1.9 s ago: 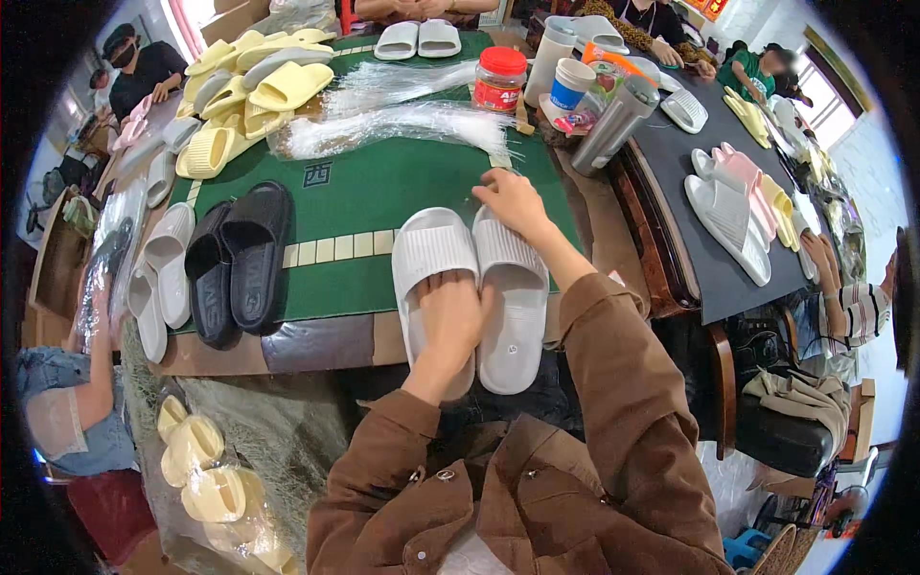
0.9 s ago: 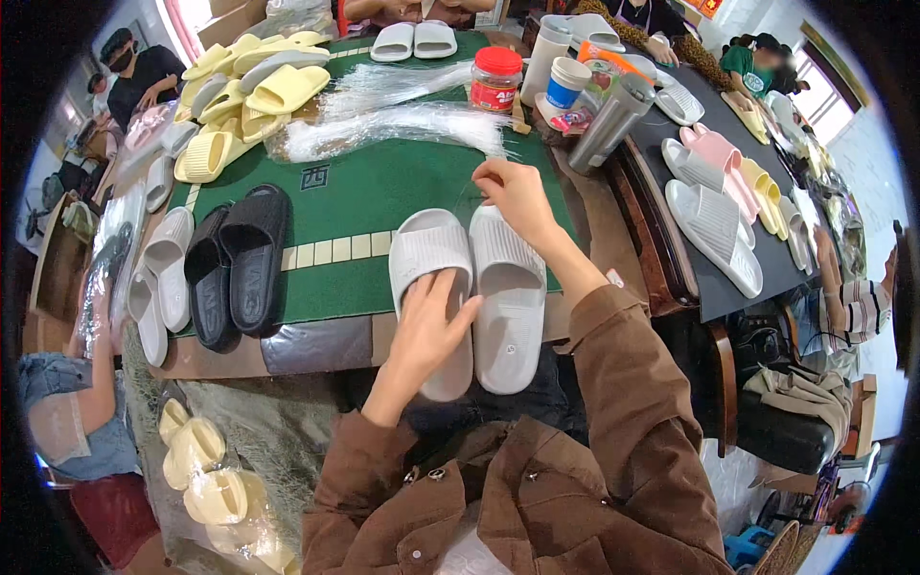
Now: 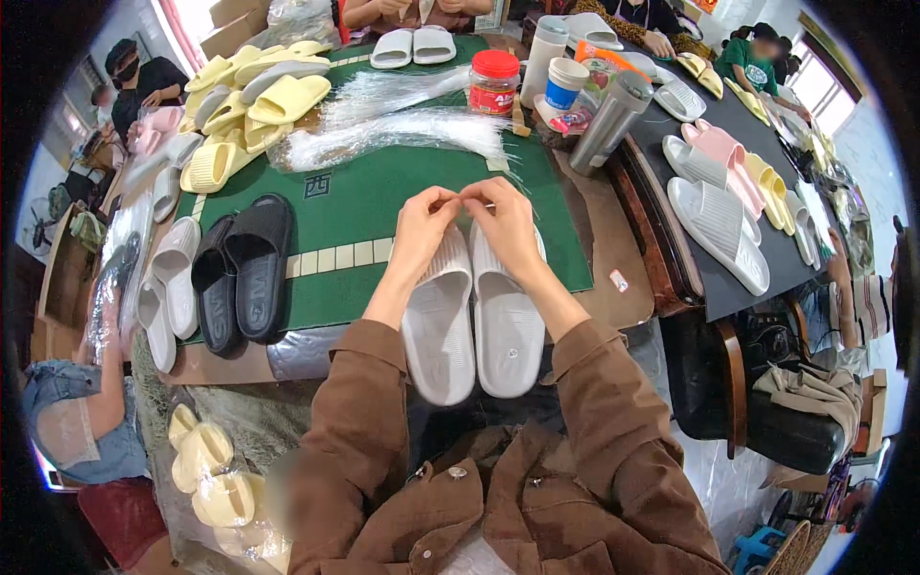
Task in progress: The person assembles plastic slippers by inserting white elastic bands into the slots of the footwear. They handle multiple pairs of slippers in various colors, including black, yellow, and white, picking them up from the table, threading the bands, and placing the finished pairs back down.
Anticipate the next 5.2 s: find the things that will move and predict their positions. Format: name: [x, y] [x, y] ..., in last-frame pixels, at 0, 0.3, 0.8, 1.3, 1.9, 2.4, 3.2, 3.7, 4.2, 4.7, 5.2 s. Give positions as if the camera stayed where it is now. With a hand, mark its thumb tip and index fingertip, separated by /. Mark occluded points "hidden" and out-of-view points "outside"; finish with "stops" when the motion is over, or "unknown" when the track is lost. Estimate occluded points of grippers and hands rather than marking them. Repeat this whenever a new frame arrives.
pair of light grey slippers: [471, 302] [471, 302] [471, 302] [471, 302] [471, 302] [471, 302] [471, 302] [474, 296] [368, 272] [272, 264] [249, 271]
pair of light grey slippers: [717, 221] [717, 221] [717, 221] [717, 221] [717, 221] [717, 221] [688, 204] [679, 248] [542, 301] [457, 300] [451, 281]
thin white plastic band: [460, 197] [461, 198] [459, 203] [461, 202] [470, 199] [468, 200] [468, 200] [457, 201] [347, 184] hidden hidden
left hand: [456, 202]/[460, 204] [452, 199]/[452, 201] [455, 202]/[455, 205] [454, 205]/[453, 208] [454, 203]/[454, 201] [445, 201]/[439, 179] [468, 354]/[465, 307] [508, 324]/[488, 279] [393, 277]/[378, 250] [275, 272]/[274, 247] [357, 269]/[347, 240]
right hand: [471, 200]/[465, 194] [475, 199]/[475, 194] [469, 205]/[470, 202] [469, 204]/[470, 197] [471, 200]/[472, 191] [727, 208]/[728, 192] [702, 191]/[702, 177] [695, 233]/[696, 221] [565, 286]/[567, 262] [461, 288]/[474, 277] [451, 273]/[464, 255]

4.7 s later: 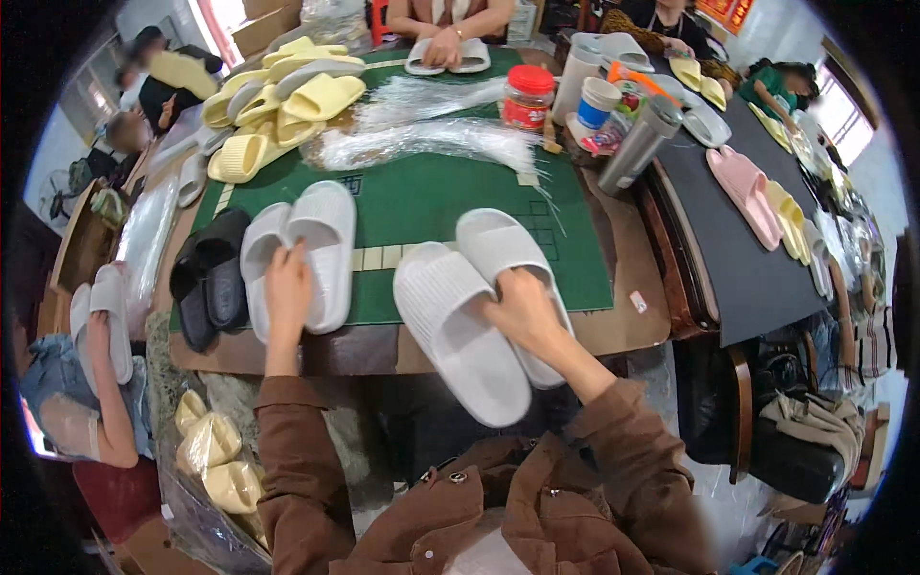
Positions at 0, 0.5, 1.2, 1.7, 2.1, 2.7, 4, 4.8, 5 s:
pair of light grey slippers: [299, 259] [278, 263] stops
pair of light grey slippers: [483, 310] [478, 291] [481, 293] [499, 304] stops
left hand: [300, 267]/[301, 242] [387, 272]/[378, 242] [494, 265]/[483, 227] [521, 277]/[508, 240] [520, 279]/[507, 242] [515, 274]/[505, 233] [492, 345]/[487, 319] [525, 316]/[488, 283] [518, 302]/[485, 277]
right hand: [486, 299]/[499, 289] [479, 283]/[492, 266] [544, 275]/[529, 232] [552, 218]/[548, 211] [622, 213]/[616, 208] [669, 269]/[664, 215] [566, 321]/[557, 309] [513, 279]/[513, 280] [511, 277]/[512, 280]

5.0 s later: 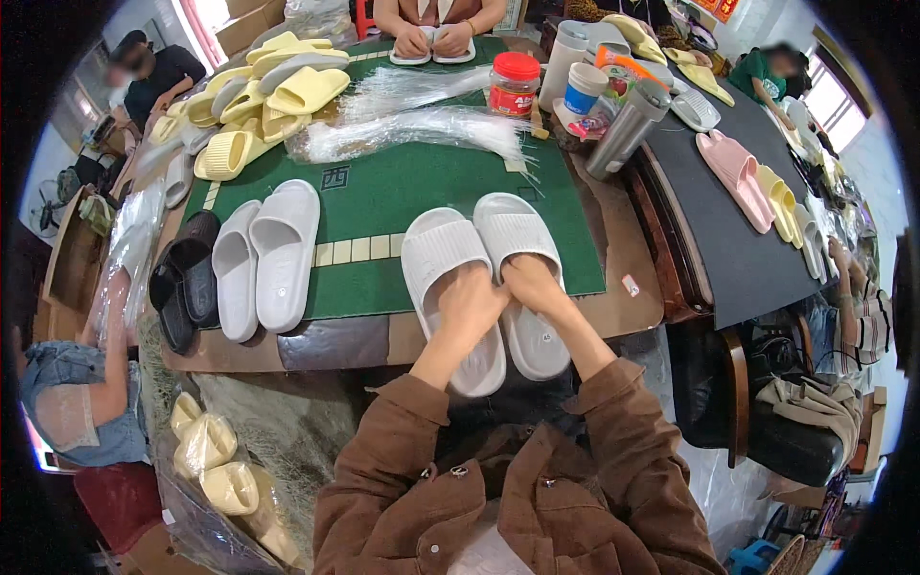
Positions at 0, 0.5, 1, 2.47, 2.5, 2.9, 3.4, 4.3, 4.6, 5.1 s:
left hand: [509, 288]/[475, 264] [520, 302]/[476, 268] [509, 281]/[485, 278] [499, 286]/[488, 263] [493, 281]/[486, 257] [475, 202]/[470, 187] [470, 197]/[470, 199] [464, 197]/[466, 200] [460, 196]/[463, 198] [468, 200]/[466, 204]
right hand: [502, 264]/[502, 267] [503, 257]/[500, 273] [531, 264]/[526, 261] [485, 181]/[484, 179] [484, 182]/[483, 179] [485, 185]/[479, 180] [492, 187]/[487, 185] [483, 195]/[480, 191] [494, 185]/[490, 187] [489, 194]/[487, 194]

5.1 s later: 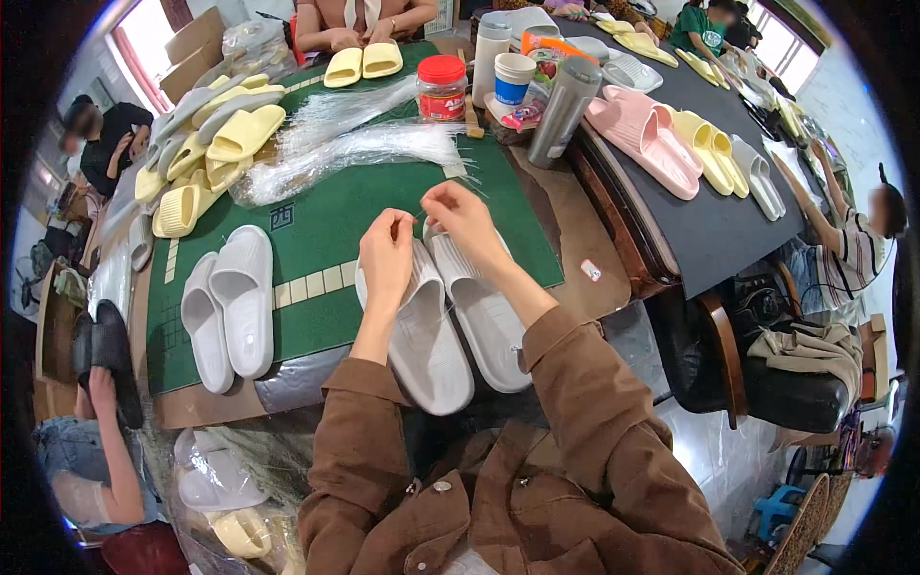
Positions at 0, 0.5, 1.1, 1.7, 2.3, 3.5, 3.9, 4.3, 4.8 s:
pair of light grey slippers: [444, 310] [444, 310] [444, 310] [444, 310] [444, 310] [333, 292] [290, 291] [239, 286] [204, 315]
pair of pink slippers: [644, 139] [644, 139] [644, 139] [644, 139] [644, 139] [644, 139] [632, 133] [650, 137] [657, 203]
thin white plastic band: [420, 218] [412, 213] [425, 210] [431, 190] hidden hidden hidden hidden hidden
left hand: [407, 216]/[406, 220] [405, 216]/[407, 221] [411, 224]/[413, 223] [395, 218]/[401, 218] [391, 222]/[401, 200] [341, 303]/[328, 281] [294, 304]/[283, 284] [241, 298]/[233, 282] [209, 323]/[200, 305]
right hand: [427, 206]/[426, 206] [420, 208]/[409, 205] [452, 172]/[446, 173] [492, 136]/[490, 139] [695, 140]/[686, 134] [662, 158]/[666, 140] [651, 131]/[662, 124] [666, 129]/[665, 114] [685, 193]/[682, 176]

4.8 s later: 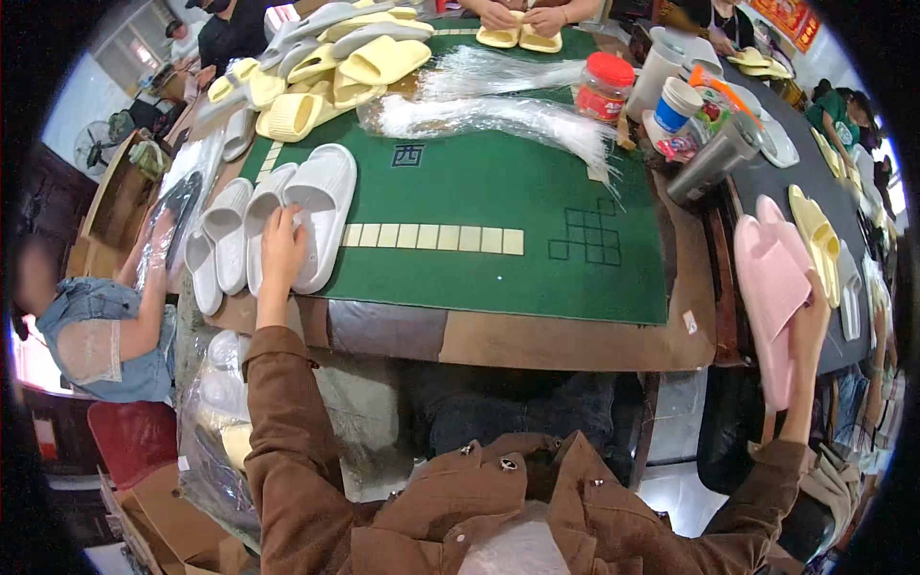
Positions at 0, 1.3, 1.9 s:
pair of pink slippers: [773, 287] [573, 271] [573, 271]
left hand: [300, 228]/[296, 207] [584, 335]/[598, 291] [556, 357]/[570, 348]
right hand: [796, 287]/[799, 270] [573, 374]/[562, 357] [816, 404]/[821, 396]

